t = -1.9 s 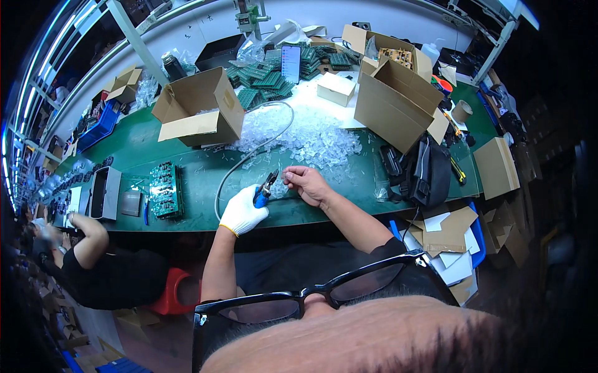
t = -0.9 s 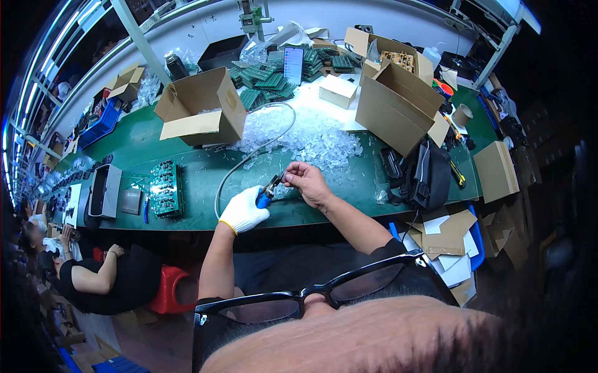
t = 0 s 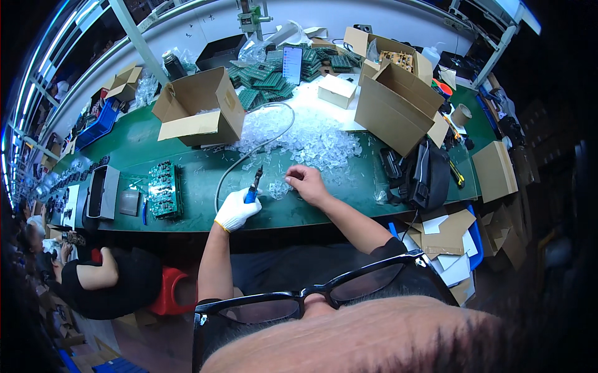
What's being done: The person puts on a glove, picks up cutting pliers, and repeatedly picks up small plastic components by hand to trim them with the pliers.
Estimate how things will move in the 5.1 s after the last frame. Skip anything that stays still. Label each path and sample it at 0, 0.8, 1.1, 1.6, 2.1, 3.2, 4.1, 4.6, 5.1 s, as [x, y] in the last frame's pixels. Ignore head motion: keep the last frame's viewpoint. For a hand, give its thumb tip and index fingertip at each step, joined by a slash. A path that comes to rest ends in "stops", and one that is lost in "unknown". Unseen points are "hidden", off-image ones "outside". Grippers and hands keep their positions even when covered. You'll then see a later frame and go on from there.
blue-handled cutting pliers: [253, 189] [254, 188] [255, 188] [256, 188] [263, 180] [260, 181] [252, 179] [264, 183] [263, 180]
small clear plastic component: hidden hidden hidden hidden [296, 151] [283, 160] [278, 170] [280, 163] [278, 163]
left hand: [260, 205]/[259, 197] [260, 204]/[261, 197] [260, 204]/[261, 196] [262, 203]/[261, 196] [263, 193]/[254, 175] [262, 194]/[250, 168] [262, 195]/[254, 183] [268, 199]/[261, 183] [267, 196]/[262, 184]
right hand: [286, 178]/[286, 175] [292, 158]/[285, 152] [299, 153]/[292, 148] [296, 157]/[290, 152] [299, 155]/[294, 149] [285, 159]/[281, 153] [282, 166]/[278, 162] [282, 161]/[278, 156] [284, 158]/[281, 148]

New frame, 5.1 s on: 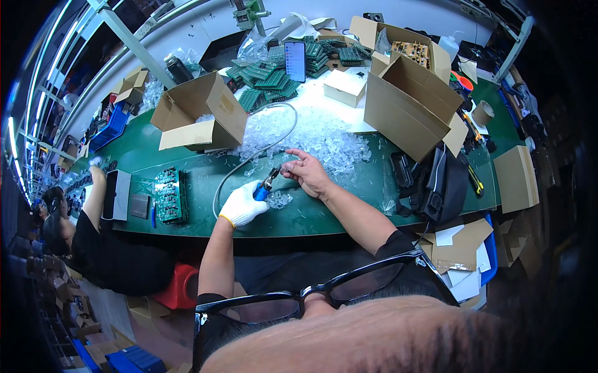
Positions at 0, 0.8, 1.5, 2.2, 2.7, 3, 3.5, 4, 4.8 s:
small clear plastic component: hidden hidden hidden hidden hidden hidden [287, 158] [282, 167] [278, 169]

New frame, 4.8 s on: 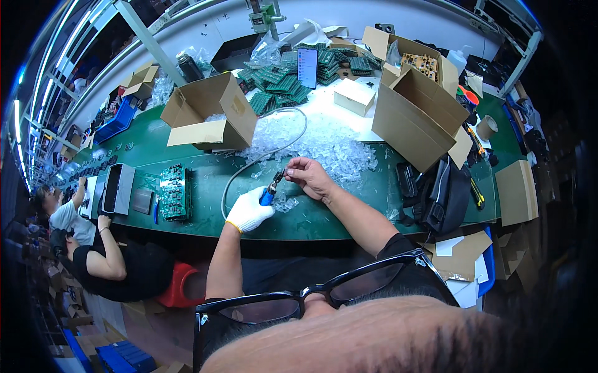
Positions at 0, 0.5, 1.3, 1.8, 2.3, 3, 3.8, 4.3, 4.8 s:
right hand: [288, 171]/[288, 165] [287, 173]/[286, 168] [294, 167]/[287, 162] [292, 171]/[286, 159] [288, 171]/[288, 150] [296, 168]/[289, 159] [294, 168]/[288, 157] [293, 162]/[293, 161] [290, 165]/[291, 163]

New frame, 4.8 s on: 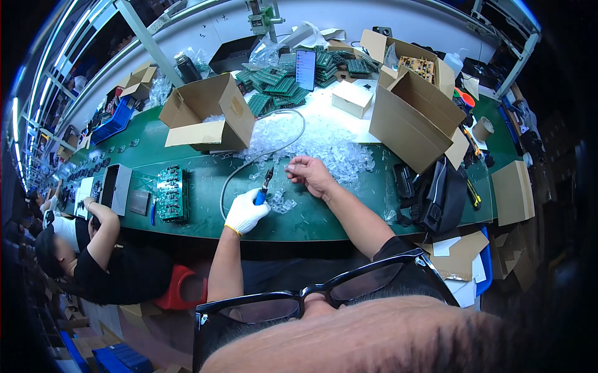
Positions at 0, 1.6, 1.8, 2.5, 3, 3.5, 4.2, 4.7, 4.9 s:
small clear plastic component: [286, 170] [279, 189] hidden hidden hidden hidden hidden hidden hidden
right hand: [289, 166]/[289, 164] [283, 183]/[284, 180] [297, 169]/[293, 162] [294, 172]/[290, 164] [295, 175]/[285, 166] [290, 173]/[285, 159] [288, 170]/[289, 149] stops

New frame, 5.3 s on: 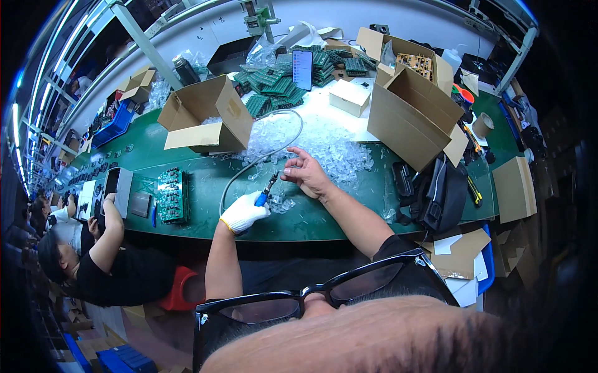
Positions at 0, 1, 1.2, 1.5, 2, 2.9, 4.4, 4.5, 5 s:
blue-handled cutting pliers: [265, 192] [263, 191] [267, 192] [267, 191] [257, 190] [248, 191] [277, 226] [277, 226] [273, 220]
small clear plastic component: hidden hidden hidden hidden hidden [281, 159] [295, 211] [295, 211] [302, 210]
left hand: [269, 211]/[266, 207] [267, 208]/[267, 203] [270, 210]/[264, 207] [268, 209]/[264, 207] [265, 205]/[267, 198] [257, 200]/[263, 190] [277, 239]/[274, 219] [276, 238]/[275, 222] [274, 232]/[274, 224]
right hand: [286, 170]/[287, 149] [286, 170]/[288, 151] [287, 170]/[287, 151] [286, 170]/[287, 150] [285, 175]/[284, 157] [284, 160]/[281, 156] [299, 210]/[299, 202] [299, 211]/[299, 202] [303, 210]/[304, 204]

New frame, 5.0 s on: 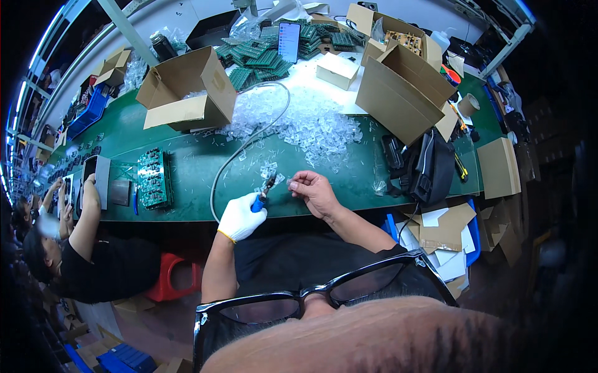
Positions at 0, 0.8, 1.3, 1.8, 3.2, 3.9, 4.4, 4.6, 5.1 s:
small clear plastic component: hidden hidden [313, 159] [306, 168] [279, 179] [285, 182] [291, 177] stops
right hand: [291, 184]/[291, 178] [317, 161]/[315, 151] [316, 163]/[313, 148] [307, 166]/[307, 150] [281, 182]/[283, 174] [286, 184]/[288, 177] [309, 159]/[302, 153] [309, 161]/[302, 157] [300, 167]/[295, 154]

